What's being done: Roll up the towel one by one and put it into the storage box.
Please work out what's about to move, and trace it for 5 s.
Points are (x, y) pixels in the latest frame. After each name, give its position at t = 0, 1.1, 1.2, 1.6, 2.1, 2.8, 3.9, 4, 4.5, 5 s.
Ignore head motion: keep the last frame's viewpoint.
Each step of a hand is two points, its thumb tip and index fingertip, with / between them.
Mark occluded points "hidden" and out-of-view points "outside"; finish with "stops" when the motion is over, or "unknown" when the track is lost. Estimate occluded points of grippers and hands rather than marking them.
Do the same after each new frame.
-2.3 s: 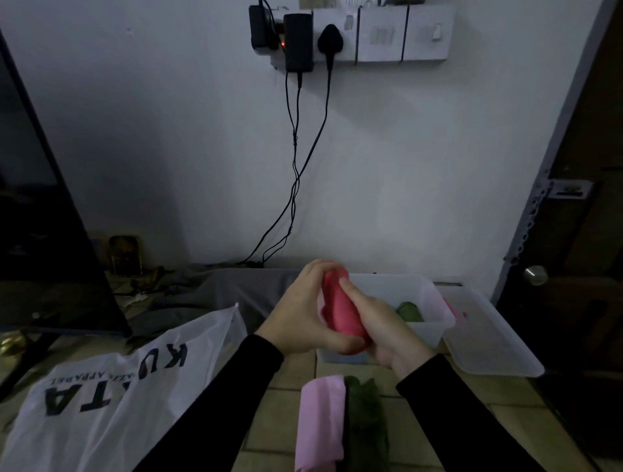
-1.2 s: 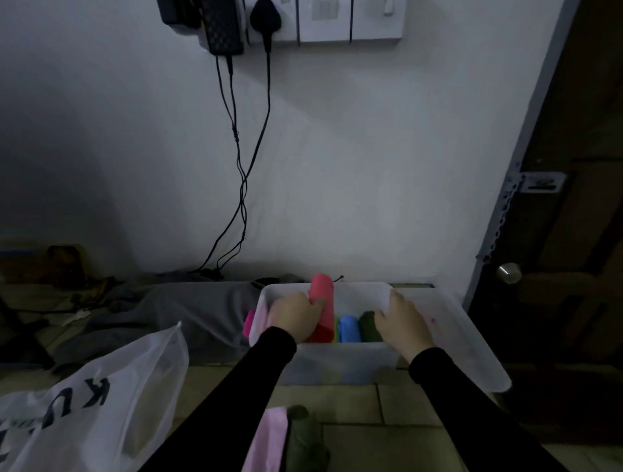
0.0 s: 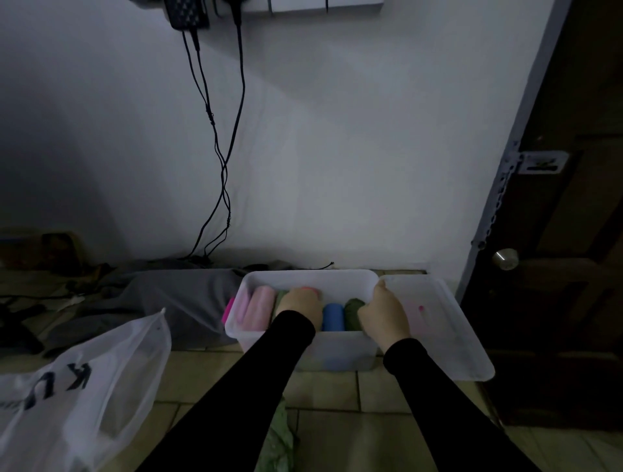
olive green towel: (278, 440) (275, 457) (280, 453) (285, 432) (287, 381) (272, 359) (225, 310) (229, 312) (269, 367) (322, 315)
left hand: (319, 308)/(313, 300) outside/(280, 396) outside/(284, 393) outside/(290, 370) (281, 454)/(264, 317) (267, 430)/(258, 300) (253, 379)/(257, 312) (256, 406)/(258, 304) (272, 433)/(284, 322) (295, 325)/(307, 324)
right hand: (369, 306)/(384, 277) (267, 418)/(279, 441) (273, 414)/(284, 433) (288, 381)/(284, 383) (297, 327)/(309, 367) (244, 346)/(265, 334) (226, 321)/(228, 317) (232, 313)/(213, 325) (276, 301)/(262, 322) (334, 277)/(303, 293)

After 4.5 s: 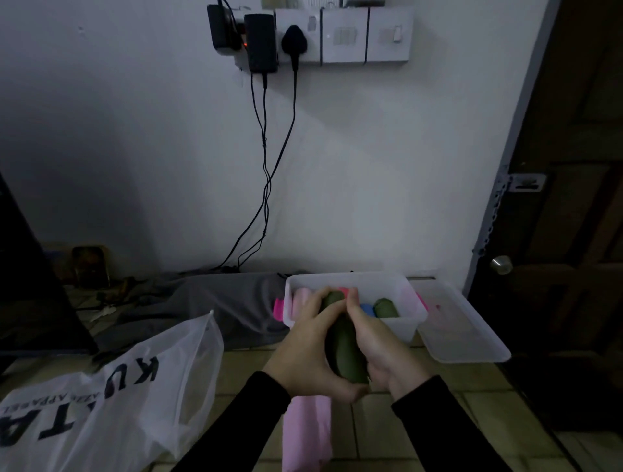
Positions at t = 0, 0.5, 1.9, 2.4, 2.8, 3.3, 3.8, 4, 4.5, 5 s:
olive green towel: (345, 341) (380, 299) (376, 307) (367, 309) (367, 309) (368, 307) (364, 303) stops
light pink towel: (307, 432) (307, 432) (307, 432) (307, 432) (307, 432) (307, 432) (307, 432) (327, 417) (305, 417) (309, 370)
left hand: (361, 389)/(361, 299) (367, 303)/(373, 304) (371, 295)/(359, 295) (371, 301)/(360, 302) (379, 312)/(362, 308) (380, 308)/(367, 304) (333, 367)/(329, 329) outside/(302, 371) (319, 463)/(309, 362) (308, 417)/(295, 314)
right hand: (348, 285)/(329, 307) (390, 266)/(364, 281) (410, 303)/(408, 284) (412, 300)/(409, 276) (412, 299)/(408, 279) (411, 302)/(404, 283) (344, 341)/(345, 351) (310, 407)/(317, 423) (314, 370)/(314, 369) (335, 324)/(331, 332)

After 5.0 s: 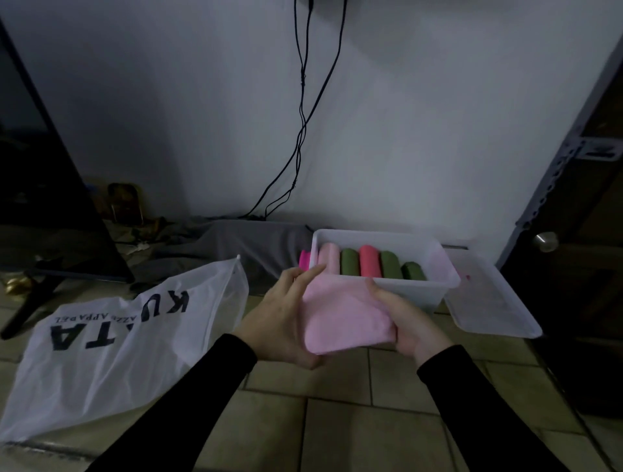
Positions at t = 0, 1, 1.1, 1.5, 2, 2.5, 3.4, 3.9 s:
light pink towel: (345, 313) (348, 269) (337, 267) (338, 274) (351, 281) (366, 259) (415, 253) (415, 266)
left hand: (329, 362)/(324, 264) (346, 322)/(339, 240) (348, 321)/(347, 235) (350, 303)/(340, 232) (362, 314)/(357, 238) (357, 255)/(356, 246) (411, 247)/(404, 260) (415, 265)/(399, 267)
right hand: (362, 279)/(356, 287) (322, 272)/(320, 254) (327, 267)/(319, 261) (340, 243)/(321, 250) (350, 248)/(327, 261) (367, 234)/(355, 245) (443, 252)/(437, 248) (443, 254)/(436, 248)

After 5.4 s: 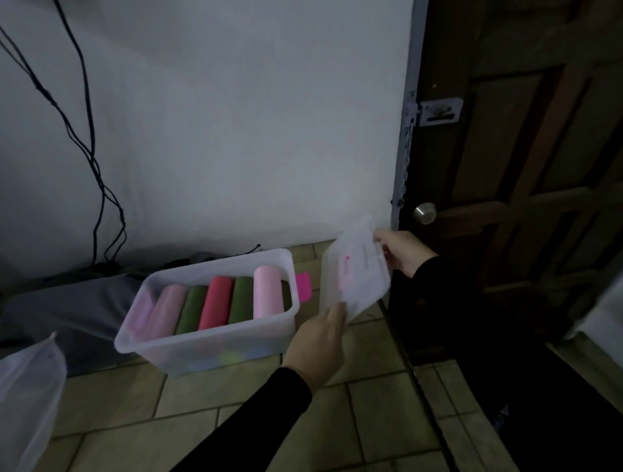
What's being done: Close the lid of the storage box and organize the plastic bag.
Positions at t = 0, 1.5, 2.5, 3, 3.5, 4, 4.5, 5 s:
clear plastic storage box: (214, 316) (214, 316) (210, 330) (245, 292) (255, 253) (248, 264) stops
clear lid with pink handle: (353, 271) (219, 290) (208, 298) (244, 263) (253, 230) (250, 234) stops
white printed plastic bag: (24, 404) (24, 404) (24, 404) (24, 404) (24, 404) (24, 404) (33, 436) (91, 402)
left hand: (336, 325)/(345, 307) (156, 314)/(139, 306) (181, 329)/(135, 296) (234, 290)/(191, 256) (247, 254)/(214, 234) (157, 308)/(164, 297) outside outside
right hand: (372, 242)/(371, 244) (269, 274)/(294, 261) (247, 298)/(292, 267) (255, 270)/(301, 246) (254, 244)/(302, 225) (186, 292)/(196, 280) outside outside

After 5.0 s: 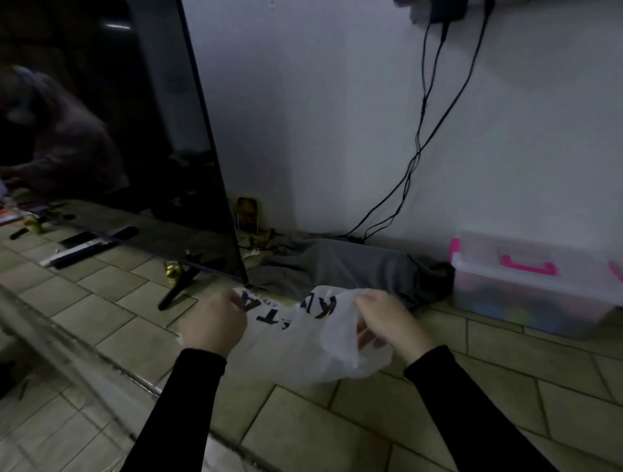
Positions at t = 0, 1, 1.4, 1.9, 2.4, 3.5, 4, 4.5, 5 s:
white printed plastic bag: (292, 336) (483, 390) (487, 408) (495, 418) (481, 418) (503, 378) (499, 375) (482, 370) (480, 384)
left hand: (235, 303)/(241, 300) (496, 400)/(482, 348) (466, 409)/(438, 362) (475, 384)/(445, 334) (472, 378)/(479, 350) (434, 373)/(438, 374) (441, 360)/(433, 357) (511, 359)/(495, 313) (484, 361)/(474, 330)
right hand: (355, 299)/(351, 320) (504, 400)/(507, 377) (570, 445)/(589, 421) (502, 400)/(519, 365) (518, 455)/(526, 452) (588, 471)/(586, 450) (616, 434)/(622, 452) (514, 368)/(527, 342) (523, 379)/(534, 353)

